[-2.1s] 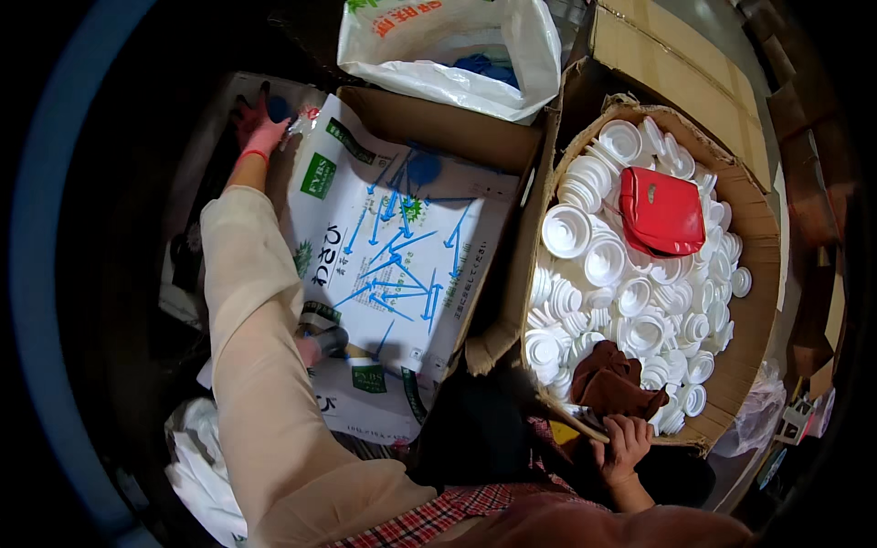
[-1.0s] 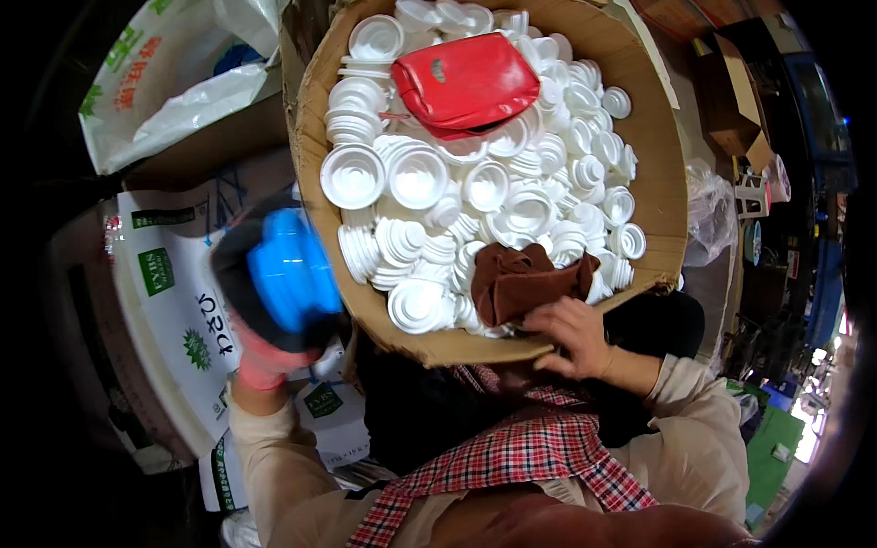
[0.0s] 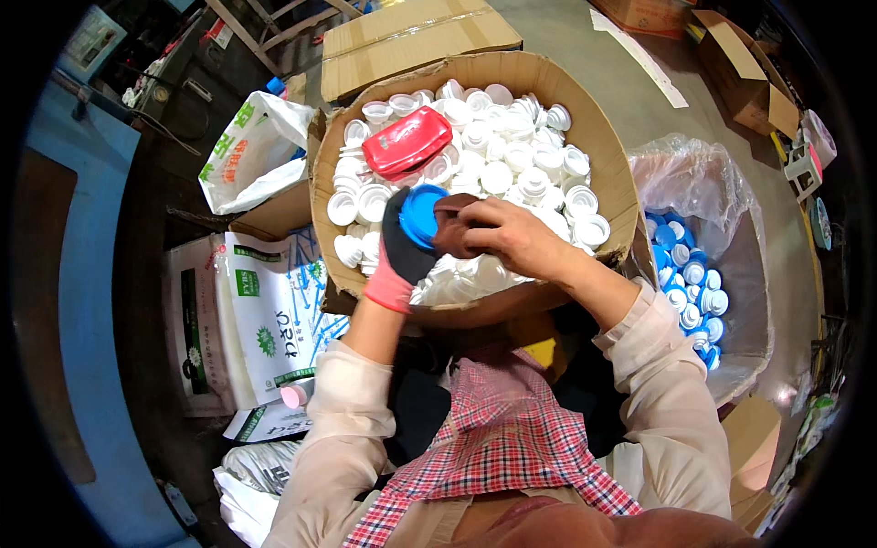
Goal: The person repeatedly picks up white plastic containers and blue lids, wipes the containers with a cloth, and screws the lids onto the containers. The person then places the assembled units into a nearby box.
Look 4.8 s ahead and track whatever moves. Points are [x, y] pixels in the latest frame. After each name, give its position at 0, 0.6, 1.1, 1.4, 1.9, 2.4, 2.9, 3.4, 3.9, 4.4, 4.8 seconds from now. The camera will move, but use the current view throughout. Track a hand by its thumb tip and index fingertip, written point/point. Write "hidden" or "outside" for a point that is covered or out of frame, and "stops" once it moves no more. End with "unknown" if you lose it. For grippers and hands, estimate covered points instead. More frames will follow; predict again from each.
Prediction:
brown cloth: [456, 226] [487, 247] [452, 229] [456, 237] [473, 263] [449, 228] [476, 273] stops
blue plastic lid: [415, 227] [429, 215] [418, 221] [442, 243] [451, 215] [425, 219] [397, 208] [407, 212] [428, 211] [437, 207] [437, 210]
blue plastic lid: [426, 212] [450, 231] [446, 274] [446, 274] [446, 274] [446, 274] hidden hidden hidden hidden hidden
white plastic container: hidden hidden hidden hidden hidden hidden hidden [572, 202] [483, 209] [494, 199] [491, 189]
left hand: [462, 230]/[445, 194] [432, 209]/[427, 199] [416, 209]/[422, 192] [455, 233]/[461, 207] [422, 201]/[435, 189] [420, 208]/[436, 204] [349, 192]/[398, 179] [356, 190]/[419, 173] [379, 190]/[446, 177] [385, 189]/[452, 173] [391, 195]/[445, 180]
right hand: [486, 245]/[467, 243] [490, 256]/[491, 233] [461, 262]/[451, 245] [457, 236]/[447, 215] [469, 220]/[472, 185] [467, 246]/[443, 233] [506, 238]/[504, 206] [576, 196]/[580, 189] [491, 211]/[478, 180] [493, 209]/[487, 180] [495, 197]/[482, 164]

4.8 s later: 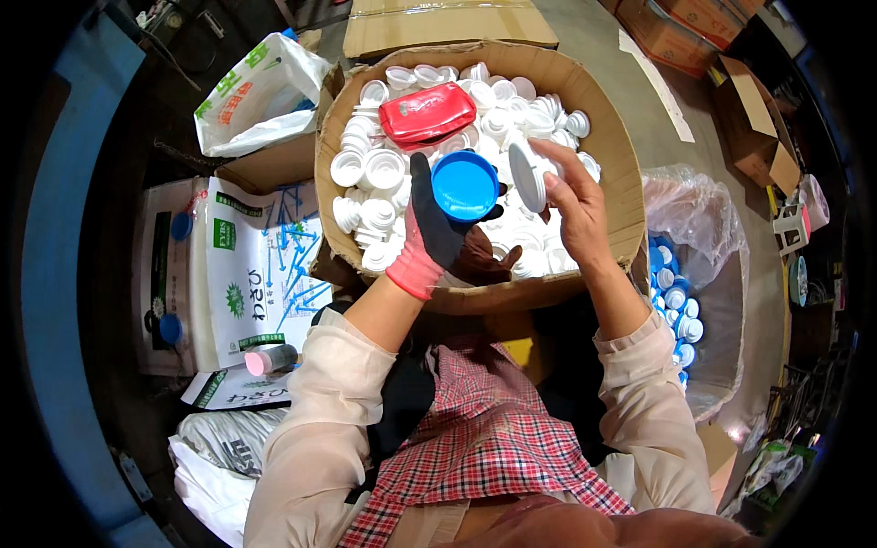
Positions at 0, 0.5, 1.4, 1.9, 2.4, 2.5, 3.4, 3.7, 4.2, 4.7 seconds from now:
blue plastic lid: [463, 186] [471, 193] [483, 178] [488, 187] [503, 176] [502, 180] [684, 289] [668, 299] hidden hidden
white plastic container: [532, 175] [497, 191] [493, 203] [492, 211] [502, 200] [500, 204] [677, 299] [660, 305] hidden hidden
left hand: [420, 160]/[474, 158] [494, 216]/[483, 162] [486, 202]/[483, 161] [493, 213]/[499, 162] [494, 202]/[487, 170] [494, 206]/[489, 173] [472, 187]/[479, 182] [470, 186]/[474, 180] [434, 155]/[447, 149] [413, 155]/[428, 151]
right hand: [536, 184]/[527, 149] [496, 231]/[501, 165] [494, 237]/[501, 179] [499, 239]/[504, 175] [504, 232]/[516, 169] [503, 237]/[514, 174] [676, 290]/[690, 294] [665, 299]/[670, 315] [587, 215]/[585, 194] [468, 272]/[453, 240]

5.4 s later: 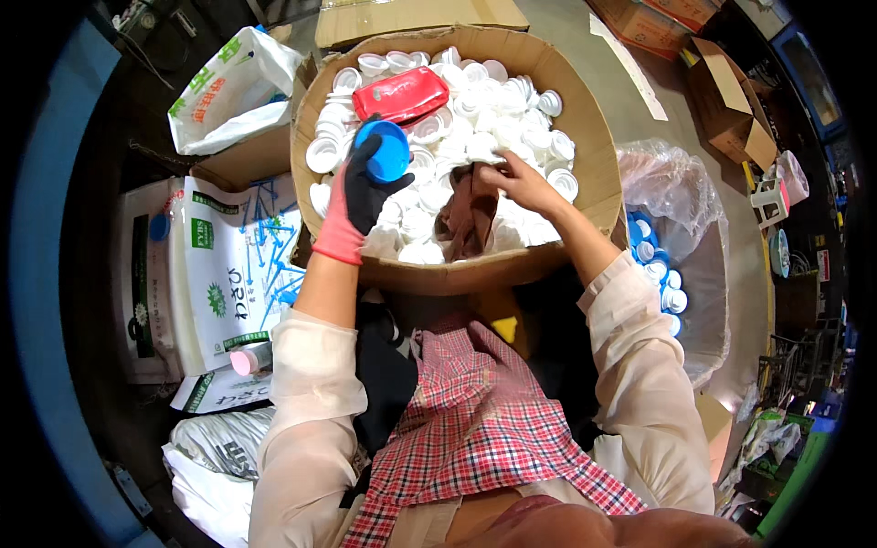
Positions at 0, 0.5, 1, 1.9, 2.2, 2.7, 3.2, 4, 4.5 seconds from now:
brown cloth: [469, 212] [466, 233] stops
blue plastic lid: [381, 151] [411, 146] [416, 162] [462, 177] [459, 176] [463, 174] [485, 165] [476, 176] [482, 186]
white plastic container: hidden hidden [513, 189] [485, 181] [479, 180] [480, 182] [489, 186] [473, 168] [490, 190]
left hand: [380, 144]/[387, 121] [380, 137]/[421, 111] [355, 127]/[432, 121] [451, 155]/[486, 146] [470, 175]/[485, 147] [470, 180]/[482, 157] [482, 203]/[475, 168] [441, 155]/[462, 160] [466, 191]/[472, 171]
right hand: [488, 192]/[491, 169] [515, 248]/[509, 222] [515, 212]/[503, 179] [492, 217]/[486, 159] [496, 214]/[480, 166] [493, 216]/[475, 169] [504, 191]/[501, 157] [508, 175]/[494, 161] [493, 218]/[487, 154]

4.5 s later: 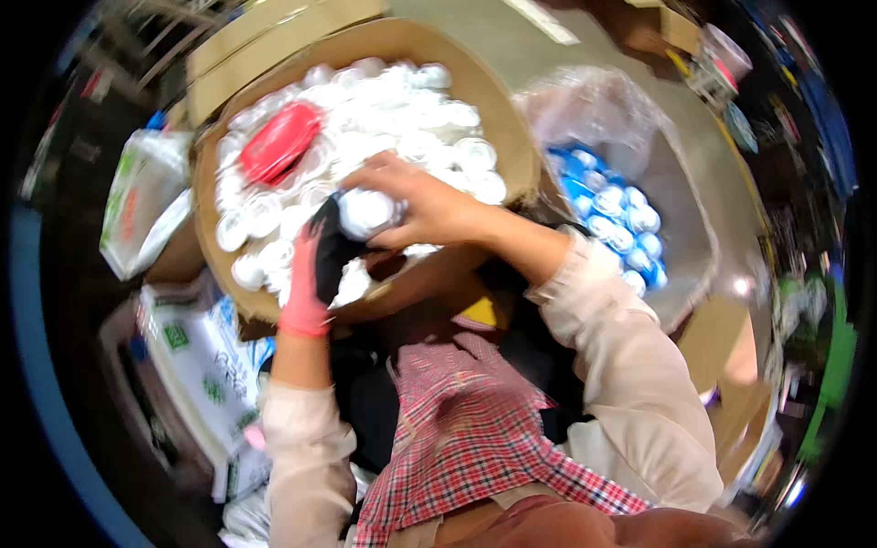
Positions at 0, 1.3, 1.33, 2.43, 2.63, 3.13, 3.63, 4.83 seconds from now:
brown cloth: [386, 260] [386, 260] [386, 260] [386, 260] [386, 260] [374, 226] [390, 227] [374, 187]
blue plastic lid: [138, 348] [138, 348] [138, 348] [138, 348] [138, 348] [132, 320] [230, 245] [300, 222]
blue plastic lid: [263, 347] [263, 347] [263, 347] [264, 325] [157, 336] [137, 315] [241, 223] [341, 215]
left hand: [353, 220]/[354, 195] [392, 210]/[384, 194] [387, 208]/[376, 192] [271, 332]/[245, 319] [174, 332]/[148, 337] [140, 322]/[136, 313] [200, 226]/[242, 189] [318, 203]/[300, 195]
right hand: [385, 239]/[350, 179] [582, 187]/[578, 175] [560, 185]/[554, 172] [379, 258]/[384, 257] [387, 263]/[393, 263] [382, 265]/[378, 256] [402, 226]/[395, 212] [359, 184]/[355, 169]

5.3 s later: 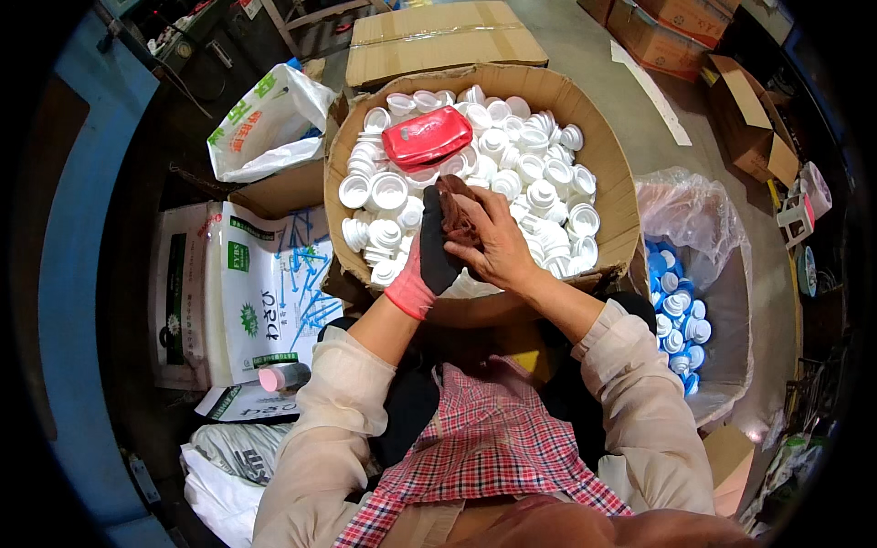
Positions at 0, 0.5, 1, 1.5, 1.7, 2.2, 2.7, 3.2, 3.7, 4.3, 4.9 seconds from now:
brown cloth: [460, 212] [493, 227] [471, 239] [470, 275] stops
blue plastic lid: [445, 212] [459, 213] [438, 204] [415, 195] [414, 193] [441, 203] [461, 201] [472, 201] [468, 205] [464, 196] [498, 190]
white plastic container: hidden hidden hidden hidden hidden [553, 232] [542, 185] [544, 186] [488, 211] [482, 212] [497, 212]
left hand: [459, 214]/[466, 187] [447, 191]/[461, 190] [484, 239]/[478, 209] [359, 169]/[425, 158] [357, 164]/[434, 151] [448, 206]/[452, 178] [415, 169]/[474, 164] [435, 175]/[484, 170] [473, 208]/[488, 176] [487, 221]/[486, 188] [480, 224]/[478, 202]
right hand: [455, 243]/[460, 195] [480, 221]/[483, 186] [450, 241]/[448, 211] [521, 233]/[514, 211] [549, 248]/[539, 227] [550, 246]/[543, 220] [561, 207]/[548, 159] [539, 224]/[545, 165] [501, 244]/[493, 192] [499, 248]/[486, 196] [499, 227]/[507, 184]

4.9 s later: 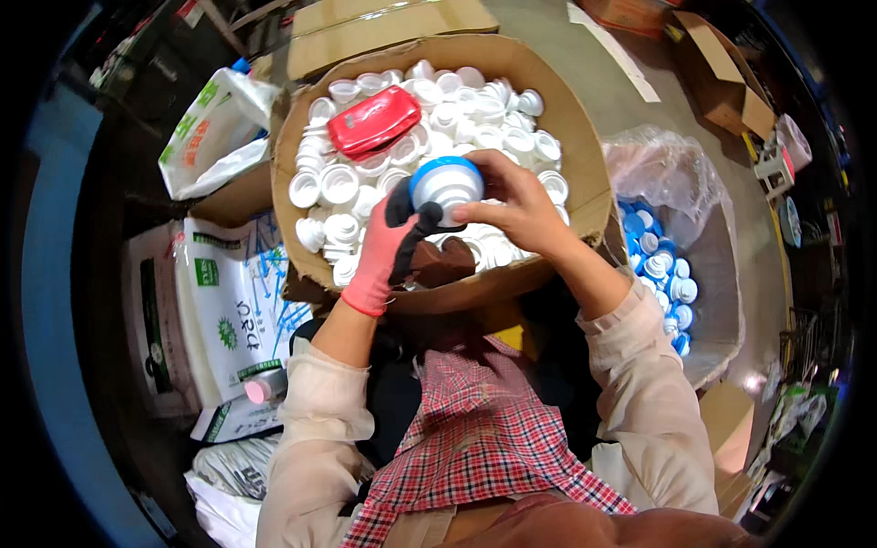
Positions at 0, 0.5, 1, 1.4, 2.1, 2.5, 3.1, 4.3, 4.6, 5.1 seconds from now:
blue plastic lid: [445, 173] [691, 225] [627, 267] hidden hidden hidden hidden hidden hidden hidden
blue plastic lid: [434, 207] [434, 207] [434, 207] [434, 207] [430, 205] [362, 220] [368, 199] [388, 188] [382, 203] [387, 198]
white plastic container: [448, 196] [684, 232] [621, 272] hidden hidden hidden hidden hidden hidden hidden
white plastic container: hidden hidden hidden hidden [444, 186] [367, 197] [448, 165] [485, 182] [471, 184] [454, 187]
left hand: [430, 211]/[428, 187] [426, 193]/[437, 190] [430, 191]/[437, 187] [378, 171]/[390, 160] [339, 175]/[356, 168] [339, 176]/[374, 163] [310, 178]/[377, 156] [357, 183]/[399, 148] [340, 183]/[398, 153] [413, 203]/[394, 168]
right hand: [450, 214]/[455, 164] [678, 236]/[692, 231] [619, 265]/[638, 265] [582, 180]/[583, 171] [438, 198]/[437, 179] [390, 229]/[382, 188] [454, 208]/[447, 133] [512, 221]/[487, 147] [506, 219]/[482, 142] [457, 215]/[446, 161]

